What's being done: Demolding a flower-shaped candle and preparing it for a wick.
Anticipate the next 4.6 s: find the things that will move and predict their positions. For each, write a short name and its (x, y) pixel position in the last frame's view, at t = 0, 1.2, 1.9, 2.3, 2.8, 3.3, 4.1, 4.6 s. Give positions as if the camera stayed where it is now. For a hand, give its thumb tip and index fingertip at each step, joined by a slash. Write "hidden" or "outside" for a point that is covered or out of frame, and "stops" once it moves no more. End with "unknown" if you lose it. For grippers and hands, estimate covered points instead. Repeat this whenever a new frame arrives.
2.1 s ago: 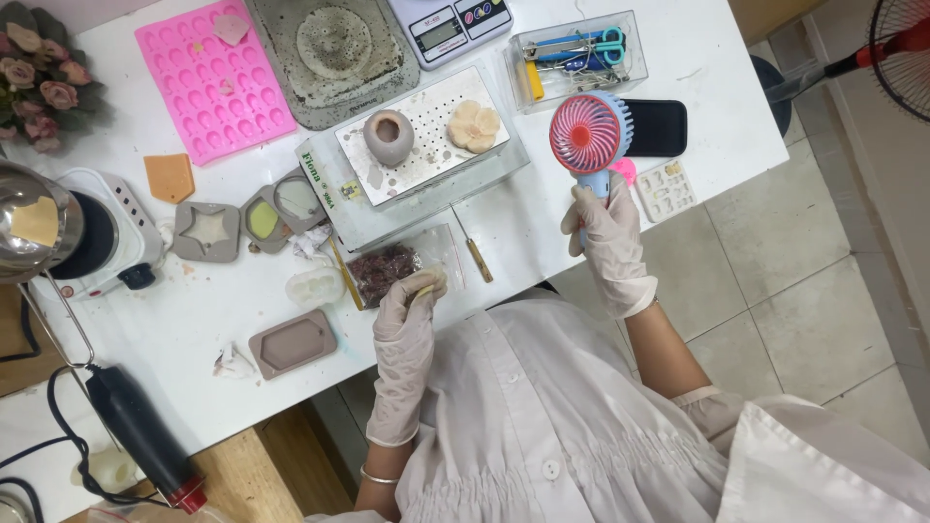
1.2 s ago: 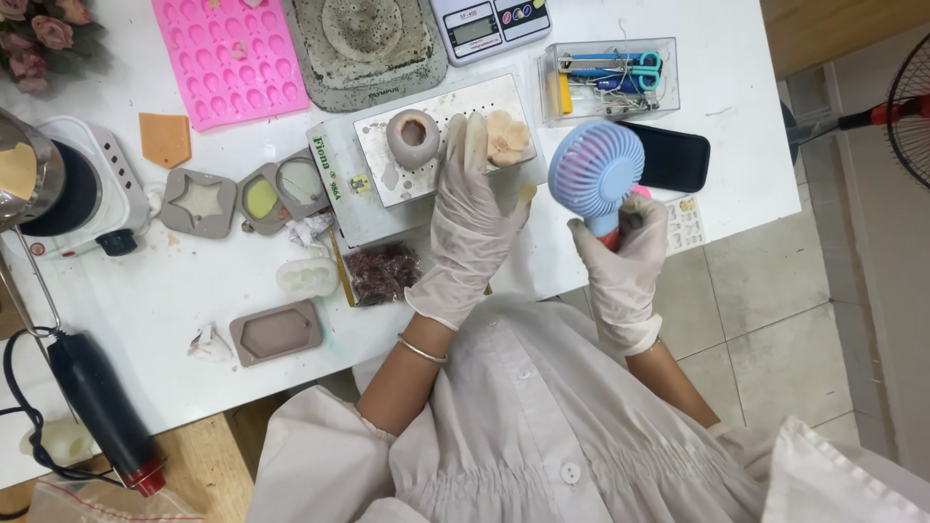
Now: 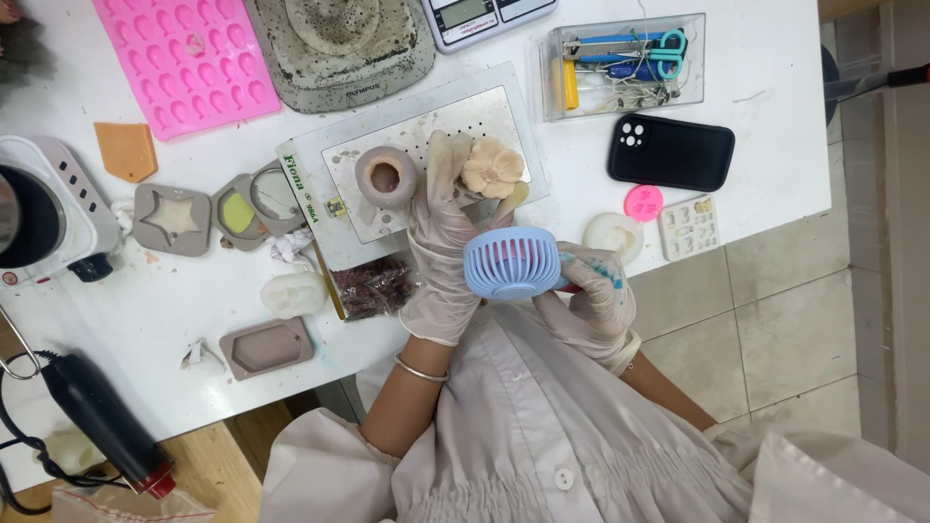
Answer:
blue and red handheld fan: (526, 266) (526, 265) (526, 264) (530, 266) (553, 273) (572, 169) (535, 150) (559, 173)
left hand: (525, 195)/(443, 150) (521, 198)/(467, 144) (520, 198)/(491, 150) (519, 198)/(482, 151) (523, 247)/(471, 193) (471, 321)/(432, 282) (436, 333)/(406, 295) (546, 247)/(488, 183)
right hand: (541, 276)/(557, 255) (542, 280)/(562, 256) (542, 279)/(564, 257) (540, 281)/(567, 259) (549, 292)/(587, 277) (584, 218)/(608, 170) (553, 203)/(576, 147) (566, 219)/(594, 163)

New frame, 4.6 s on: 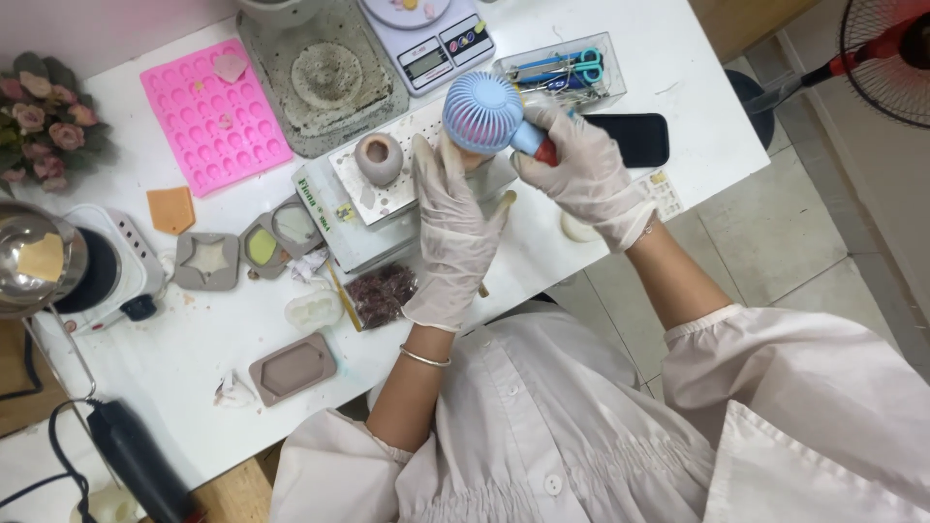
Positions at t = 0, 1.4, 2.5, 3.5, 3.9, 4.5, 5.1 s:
blue and red handheld fan: (497, 123) (506, 101) (562, 98) (576, 184) (561, 170) (559, 171) (548, 193)
cream flower-shaped candle: (468, 154) (451, 143) (477, 138) stops
left hand: (513, 200)/(446, 137) (490, 151)/(402, 105) (515, 164)/(453, 99) (505, 160)/(441, 107) (498, 162)/(429, 102) (500, 159)/(435, 103) (516, 164)/(442, 104)
right hand: (513, 157)/(519, 110) (522, 132)/(533, 90) (562, 132)/(591, 99) (557, 199)/(588, 155) (546, 190)/(581, 147) (546, 190)/(581, 148) (543, 207)/(568, 171)

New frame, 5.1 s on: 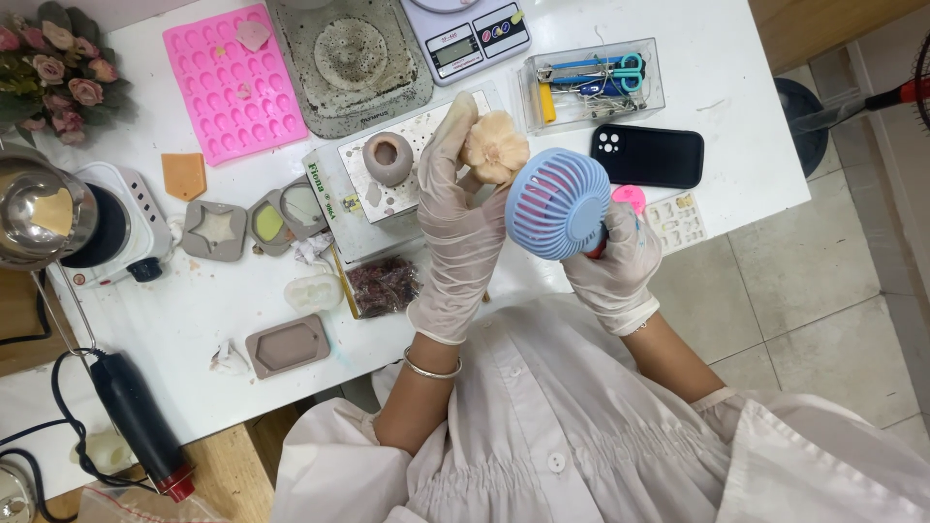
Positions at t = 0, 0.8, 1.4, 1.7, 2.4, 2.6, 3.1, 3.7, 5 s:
blue and red handheld fan: (564, 211) (574, 211) (564, 200) (505, 119) (479, 146) (488, 232) (548, 251) (540, 148) (521, 123)
cream flower-shaped candle: (496, 148) (491, 153) (486, 184) (420, 232) (394, 221) (407, 211) (495, 205) (479, 158) (469, 147)
left hand: (532, 179)/(463, 108) (528, 178)/(460, 120) (523, 205)/(461, 146) (455, 245)/(393, 209) (433, 235)/(364, 195) (448, 232)/(379, 173) (536, 235)/(488, 171) (511, 171)/(451, 134) (483, 266)/(457, 245)
right hand: (558, 223)/(588, 192) (560, 227)/(593, 201) (542, 227)/(569, 201) (510, 155)/(527, 130) (477, 187)/(484, 150) (496, 256)/(516, 223) (553, 276)/(574, 243) (557, 178)/(572, 166) (540, 154)/(561, 129)

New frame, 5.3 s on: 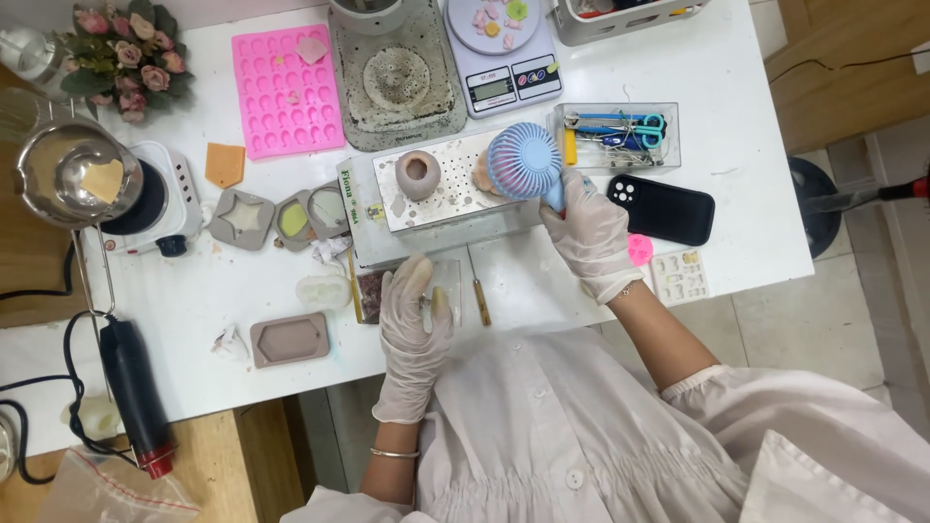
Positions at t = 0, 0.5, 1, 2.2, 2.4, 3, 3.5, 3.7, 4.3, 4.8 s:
blue and red handheld fan: (530, 170) (545, 185) (543, 178) (536, 166) (537, 168) (534, 170) (535, 170) (543, 163) (527, 182) (529, 187)
left hand: (438, 293)/(424, 265) (413, 296)/(410, 272) (398, 300)/(397, 282) (498, 252)/(482, 207) (510, 252)/(483, 197) (507, 246)/(483, 193) (495, 242)/(481, 193) (501, 244)/(483, 194) (516, 218)/(491, 183) (515, 218)/(486, 187)
right hand: (544, 202)/(562, 177) (549, 215)/(571, 195) (546, 208)/(567, 193) (548, 195)/(567, 169) (547, 199)/(566, 173) (544, 201)/(565, 173) (543, 202)/(564, 174) (552, 194)/(572, 175) (539, 207)/(561, 182) (541, 214)/(561, 187)

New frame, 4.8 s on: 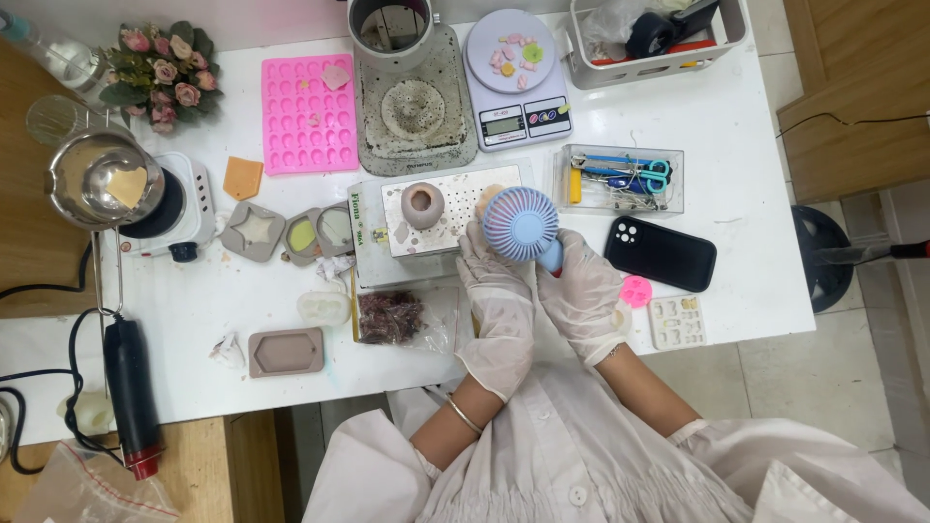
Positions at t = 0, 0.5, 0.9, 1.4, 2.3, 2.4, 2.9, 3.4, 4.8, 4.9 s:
blue and red handheld fan: (527, 232) (526, 229) (547, 216) (540, 199) (537, 195) (533, 192) (526, 175) (509, 173) (653, 284) (659, 282)
left hand: (516, 258)/(489, 226) (523, 257)/(489, 227) (502, 273)/(487, 233) (500, 273)/(487, 232) (494, 275)/(489, 230) (493, 277)/(491, 233) (505, 273)/(491, 232) (503, 274)/(494, 232) (572, 329)/(571, 298) (612, 317)/(610, 288)
right hand: (537, 259)/(558, 235) (538, 254)/(556, 230) (552, 245)/(576, 231) (548, 230)/(570, 209) (554, 232)/(575, 200) (553, 230)/(570, 201) (552, 207)/(564, 176) (540, 204)/(554, 184) (589, 316)/(593, 323) (590, 310)/(588, 317)

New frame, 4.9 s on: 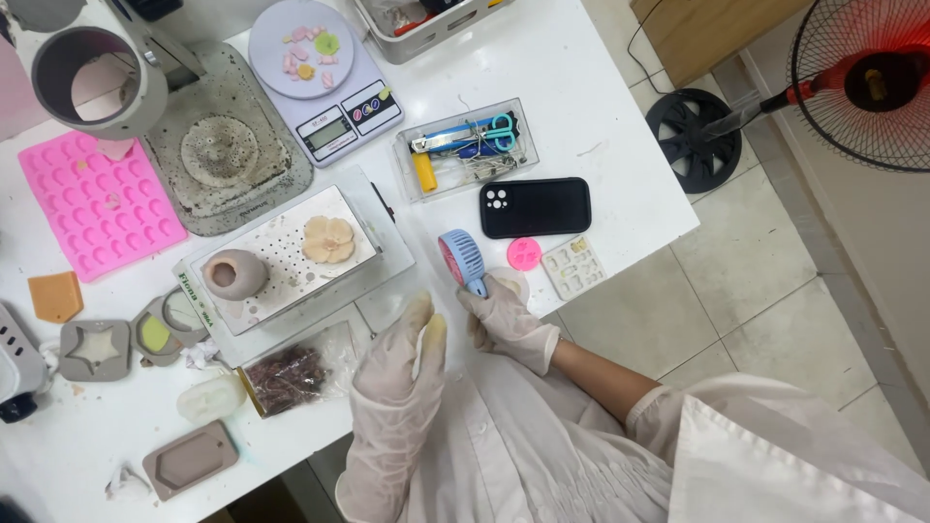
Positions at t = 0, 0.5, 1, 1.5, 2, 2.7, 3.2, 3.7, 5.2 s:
thin white candle wick: hidden hidden hidden hidden hidden (483, 155) (509, 119) (528, 162) (421, 356)
left hand: (434, 327)/(423, 297) (488, 186)/(474, 173) (505, 117)/(479, 132) (458, 137)/(448, 151) (464, 160)/(457, 179) (489, 171)/(483, 180) (520, 152)/(504, 147) (527, 204)/(522, 215) (402, 394)/(409, 375)
right hand: (459, 291)/(467, 294) (464, 300)/(458, 278) (506, 260)/(494, 269) (528, 145)/(519, 143) (503, 169)/(504, 169) (509, 159)/(513, 160) (516, 108)/(527, 115) (527, 144)/(528, 150) (466, 325)/(446, 325)

